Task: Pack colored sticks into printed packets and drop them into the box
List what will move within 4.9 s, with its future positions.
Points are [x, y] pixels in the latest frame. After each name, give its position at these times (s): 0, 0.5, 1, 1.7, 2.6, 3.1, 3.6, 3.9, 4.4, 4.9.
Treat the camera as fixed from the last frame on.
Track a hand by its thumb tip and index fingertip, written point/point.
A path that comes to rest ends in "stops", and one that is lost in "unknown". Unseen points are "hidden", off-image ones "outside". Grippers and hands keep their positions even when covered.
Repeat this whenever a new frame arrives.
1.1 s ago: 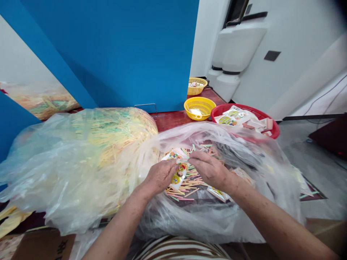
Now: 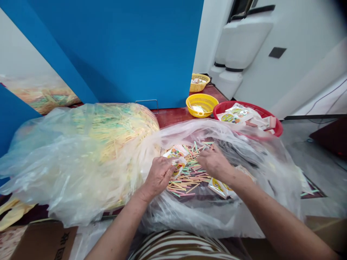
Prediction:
printed white and yellow packet: [178, 168] [183, 168] [220, 181] [216, 186] stops
bunch of colored sticks: hidden hidden hidden hidden hidden [185, 151] [174, 154] [170, 154] [173, 153] [190, 164]
left hand: [174, 168]/[180, 162] [180, 168]/[185, 164] [176, 167]/[178, 161] [171, 167]/[175, 164] [171, 168]/[175, 165] [190, 151]/[193, 154] [176, 150]/[178, 151] [175, 151]/[177, 152] [178, 151]/[179, 149] unknown
right hand: [205, 162]/[202, 164] [193, 165]/[186, 161] [229, 177]/[221, 166] [205, 159]/[203, 160] [195, 163]/[189, 161] [188, 167]/[184, 161] [190, 147]/[186, 148] [193, 147]/[190, 152] [190, 145]/[188, 141] [192, 160]/[188, 156]

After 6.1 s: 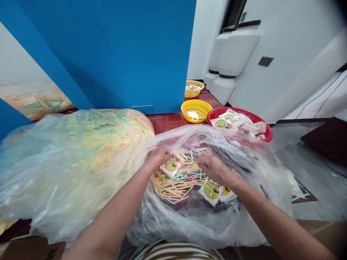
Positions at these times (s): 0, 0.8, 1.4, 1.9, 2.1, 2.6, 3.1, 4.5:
printed white and yellow packet: [172, 166] [175, 165] [176, 169] [180, 176] [192, 181] [213, 196] stops
bunch of colored sticks: [197, 165] [182, 156] [184, 157] hidden hidden hidden hidden hidden
bunch of colored sticks: hidden hidden hidden hidden hidden hidden [159, 180] [169, 165]
left hand: [173, 155]/[168, 158] [172, 156]/[173, 149] [178, 163]/[174, 173] [176, 173]/[183, 166] [185, 178]/[192, 170] [156, 193]/[153, 192] [152, 195]/[148, 196] [173, 158]/[175, 160]
right hand: [201, 162]/[202, 168] [185, 161]/[183, 165] [193, 158]/[186, 156] [201, 166]/[189, 150] [202, 180]/[191, 164] [172, 189]/[170, 188] [175, 184]/[173, 183] [186, 168]/[184, 173]

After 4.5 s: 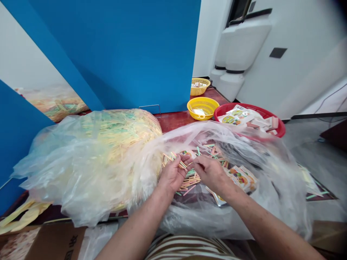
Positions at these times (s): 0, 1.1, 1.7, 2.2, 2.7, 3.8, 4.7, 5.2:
printed white and yellow packet: [188, 157] [188, 157] [186, 161] [185, 163] [183, 161] [185, 171] [209, 188] [220, 192]
printed white and yellow packet: hidden hidden hidden hidden hidden hidden [178, 165] [185, 157]
bunch of colored sticks: [177, 161] [191, 173] [208, 157] [189, 152] [188, 152] hidden hidden hidden
left hand: [181, 154]/[183, 155] [200, 181]/[204, 182] [188, 159]/[183, 154] [183, 153]/[183, 153] [181, 151]/[180, 156] [182, 164]/[185, 164] [181, 179]/[184, 179] [181, 158]/[184, 147]
right hand: [194, 163]/[192, 168] [195, 174]/[192, 178] [212, 159]/[209, 164] [195, 156]/[193, 161] [195, 161]/[190, 163] [195, 162]/[188, 164] [222, 183]/[212, 170] [202, 169]/[201, 167]

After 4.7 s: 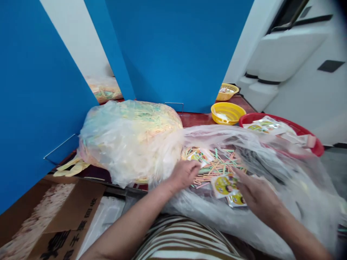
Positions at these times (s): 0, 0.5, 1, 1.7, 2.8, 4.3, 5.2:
printed white and yellow packet: [224, 185] [235, 190] stops
printed white and yellow packet: [197, 157] [202, 154] hidden hidden [206, 149] [209, 149] [196, 155]
bunch of colored sticks: hidden hidden hidden [177, 153] [183, 148] [223, 162] [228, 160]
left hand: [199, 170]/[201, 171] [198, 154]/[203, 145] [177, 159]/[176, 161] [171, 157]/[171, 158] [186, 142]/[190, 145] [209, 154]/[206, 147] [193, 150]/[193, 153]
right hand: [239, 183]/[230, 169] [218, 168]/[217, 166] [187, 158]/[183, 157] [193, 158]/[185, 155] [202, 161]/[195, 149] [225, 166]/[223, 169] [232, 155]/[235, 160]

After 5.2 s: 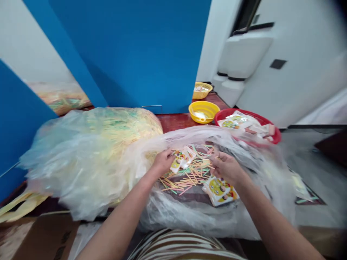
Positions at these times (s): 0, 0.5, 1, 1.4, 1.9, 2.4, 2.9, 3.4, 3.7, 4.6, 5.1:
printed white and yellow packet: [177, 161] [181, 163] [197, 168] [186, 167] [186, 168] [186, 174] [188, 176] [189, 173] [191, 173] [181, 167] [176, 166]
bunch of colored sticks: [208, 162] [219, 161] [208, 161] [208, 170] [207, 156] [199, 151] [198, 164] hidden hidden hidden hidden
left hand: [174, 155]/[174, 159] [177, 161]/[179, 162] [196, 169]/[202, 173] [182, 162]/[186, 162] [188, 162]/[184, 168] [188, 165]/[182, 173] [190, 167]/[190, 172] [189, 165]/[194, 163] [191, 166]/[196, 165] [181, 160]/[183, 162] [173, 159]/[177, 156]
right hand: [210, 157]/[214, 160] [212, 159]/[211, 162] [214, 159]/[211, 164] [211, 169]/[211, 178] [207, 156]/[205, 157] [209, 156]/[204, 154] [205, 162]/[202, 166] [204, 162]/[198, 165] [201, 160]/[193, 162] [201, 157]/[195, 156] [197, 170]/[195, 169]

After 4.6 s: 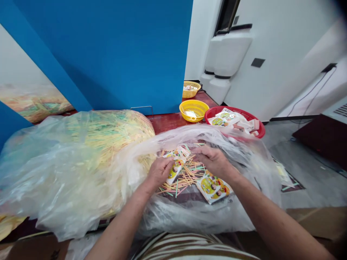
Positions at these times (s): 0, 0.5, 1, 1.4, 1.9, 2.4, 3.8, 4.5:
printed white and yellow packet: [175, 170] [169, 170] [176, 172] [179, 172] [180, 172] [173, 162] [166, 167] [171, 169]
left hand: [174, 162]/[176, 165] [166, 163]/[170, 159] [173, 166]/[179, 160] [178, 168]/[182, 164] [179, 164]/[182, 169] [168, 159]/[174, 155] [170, 173]/[167, 165] [174, 174]/[174, 167]
right hand: [194, 158]/[188, 158] [191, 170]/[189, 170] [200, 163]/[193, 163] [196, 163]/[191, 168] [187, 163]/[183, 167] [187, 155]/[184, 143] unknown

